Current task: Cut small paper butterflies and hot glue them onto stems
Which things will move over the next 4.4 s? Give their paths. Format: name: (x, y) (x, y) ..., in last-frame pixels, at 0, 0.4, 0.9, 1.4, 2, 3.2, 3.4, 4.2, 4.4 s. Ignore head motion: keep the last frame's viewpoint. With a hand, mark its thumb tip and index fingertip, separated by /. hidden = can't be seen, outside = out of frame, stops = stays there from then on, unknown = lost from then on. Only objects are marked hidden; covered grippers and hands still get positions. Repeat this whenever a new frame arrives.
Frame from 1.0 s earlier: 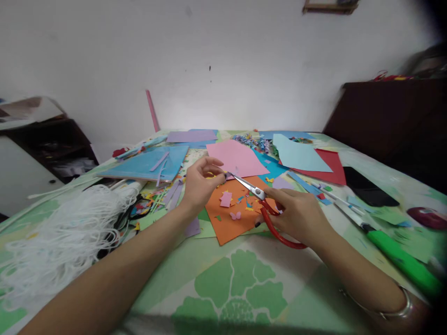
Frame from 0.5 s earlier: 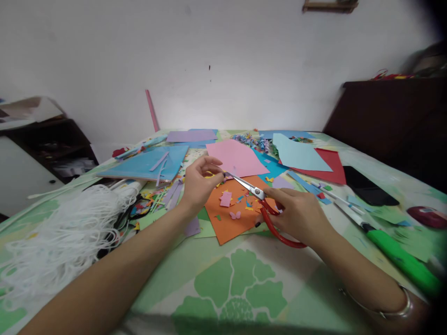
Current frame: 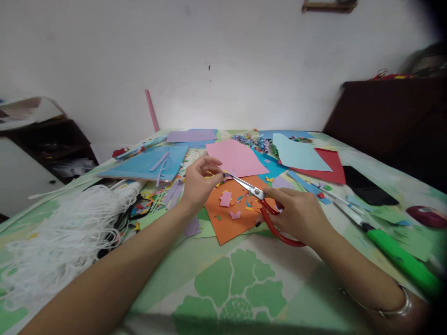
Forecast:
red and yellow scissors: (266, 200) (266, 201) (266, 200) (266, 201) (265, 202) (276, 194) (277, 198) (286, 199) (286, 199)
small purple paper butterfly: (227, 175) (227, 175) (228, 176) (227, 176) (231, 177) (239, 183) (242, 182) (261, 201) (261, 200)
left hand: (225, 176)/(221, 166) (225, 176)/(221, 165) (225, 177)/(223, 166) (225, 178)/(224, 167) (229, 179)/(226, 168) (240, 181)/(232, 175) (243, 184)/(235, 179) (259, 202)/(250, 198) (260, 202)/(250, 198)
right hand: (270, 206)/(262, 195) (263, 209)/(262, 196) (265, 207)/(261, 196) (267, 206)/(261, 195) (263, 209)/(261, 197) (277, 201)/(273, 185) (281, 205)/(273, 193) (263, 193)/(256, 199) (263, 194)/(255, 201)

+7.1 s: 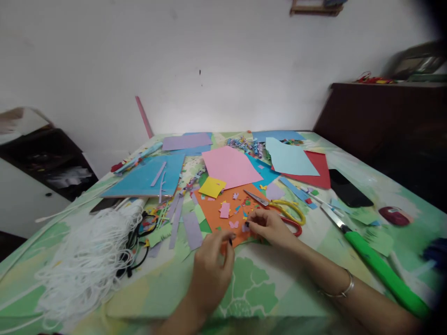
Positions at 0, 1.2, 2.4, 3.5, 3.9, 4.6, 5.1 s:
small purple paper butterfly: (245, 228) (231, 235) (234, 238) (235, 237) (235, 237) (231, 238) (231, 240)
small pink paper butterfly: (233, 224) (231, 225) (235, 231) (238, 235) stops
left hand: (231, 242)/(236, 234) (254, 278)/(236, 243) (251, 278)/(237, 244) (251, 274)/(236, 242) (242, 269)/(232, 242) (235, 241)/(232, 243) (231, 239)/(229, 240)
right hand: (246, 225)/(247, 228) (237, 225)/(234, 224) (240, 227)/(234, 227) (243, 233)/(234, 235) (241, 234)/(234, 233) (236, 232)/(232, 228) (235, 236)/(231, 231)

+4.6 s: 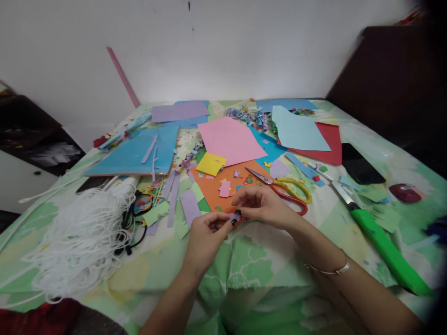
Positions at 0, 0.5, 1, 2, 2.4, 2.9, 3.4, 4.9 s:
small pink paper piece: (225, 189) (225, 189) (225, 189) (225, 189) (225, 189) (225, 189) (225, 187) (242, 176)
small pink paper butterfly: (237, 214) (237, 215) (236, 215) (233, 206) (233, 204) (237, 205) stops
left hand: (237, 221)/(234, 222) (234, 219)/(230, 219) (232, 217)/(229, 215) (224, 225)/(229, 227) (225, 225)/(232, 223) (214, 221)/(221, 215) (224, 193)/(228, 178) (234, 184)/(233, 175)
right hand: (239, 213)/(235, 208) (238, 215)/(233, 211) (236, 213)/(235, 207) (237, 201)/(234, 201) (238, 200)/(234, 198) (296, 202)/(292, 196) (280, 188)/(273, 184) (247, 179)/(252, 179)

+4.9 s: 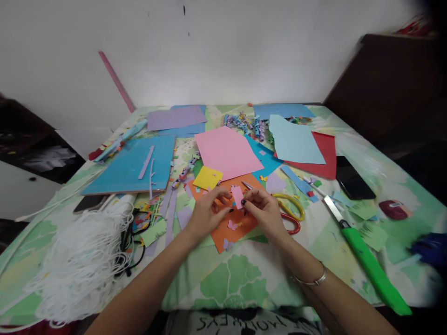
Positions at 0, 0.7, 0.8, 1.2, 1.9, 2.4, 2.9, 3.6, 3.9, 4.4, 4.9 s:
left hand: (230, 205)/(229, 196) (235, 208)/(234, 208) (235, 208)/(234, 208) (235, 207)/(230, 207) (235, 208)/(230, 208) (234, 206)/(230, 206) (235, 208)/(229, 208) (233, 208)/(229, 205) (234, 208)/(230, 205) (235, 211)/(225, 202) (233, 210)/(222, 203)
right hand: (242, 202)/(247, 201) (242, 207)/(242, 205) (242, 206)/(243, 205) (241, 206)/(244, 205) (241, 206)/(245, 204) (240, 209)/(243, 205) (239, 208)/(242, 207) (239, 207)/(242, 209) (239, 207)/(241, 210) (239, 211)/(238, 212) (242, 210)/(239, 210)

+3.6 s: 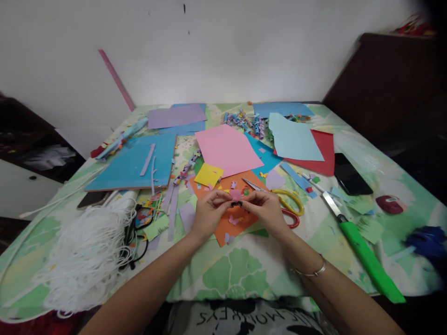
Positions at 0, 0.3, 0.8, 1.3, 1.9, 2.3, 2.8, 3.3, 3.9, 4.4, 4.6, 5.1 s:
red and yellow scissors: (278, 200) (278, 200) (278, 200) (278, 200) (278, 200) (274, 200) (281, 192) (258, 216) (247, 219) stops
small pink paper piece: (236, 195) (237, 196) (235, 198) (236, 199) (230, 189) (230, 188) (224, 181) (222, 181) (228, 186) stops
left hand: (234, 202)/(230, 200) (235, 202)/(231, 200) (235, 206)/(226, 197) (234, 205)/(223, 198) (233, 196)/(225, 197) (227, 191)/(222, 189) (220, 185)/(218, 185) (218, 184)/(218, 187) (222, 190)/(222, 192) stops
right hand: (240, 202)/(243, 204) (240, 202)/(242, 204) (239, 206)/(239, 207) (243, 205)/(239, 205) (256, 201)/(250, 198) (279, 209)/(278, 196) (279, 204)/(276, 178) (252, 234)/(250, 213) (243, 245)/(244, 220) stops

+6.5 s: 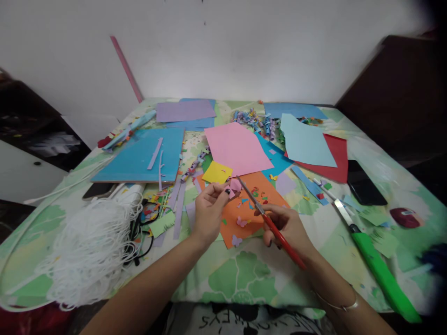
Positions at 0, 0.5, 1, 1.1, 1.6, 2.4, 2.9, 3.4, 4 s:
small pink paper piece: (233, 187) (230, 193) (236, 193) (239, 195) (238, 196) (238, 196) (238, 195) (236, 195) (231, 192)
left hand: (231, 190)/(228, 194) (230, 194)/(227, 200) (239, 194)/(234, 195) (242, 196)/(235, 194) (242, 197)/(239, 194) (244, 198)/(243, 196) (243, 197)/(240, 195) (239, 197)/(238, 194) (236, 193)/(234, 191)
right hand: (256, 237)/(255, 215) (254, 228)/(258, 206) (252, 229)/(258, 208) (250, 231)/(257, 209) (251, 228)/(255, 209) (250, 228)/(255, 209) (254, 228)/(256, 210) (251, 231)/(257, 211) (258, 224)/(261, 208)

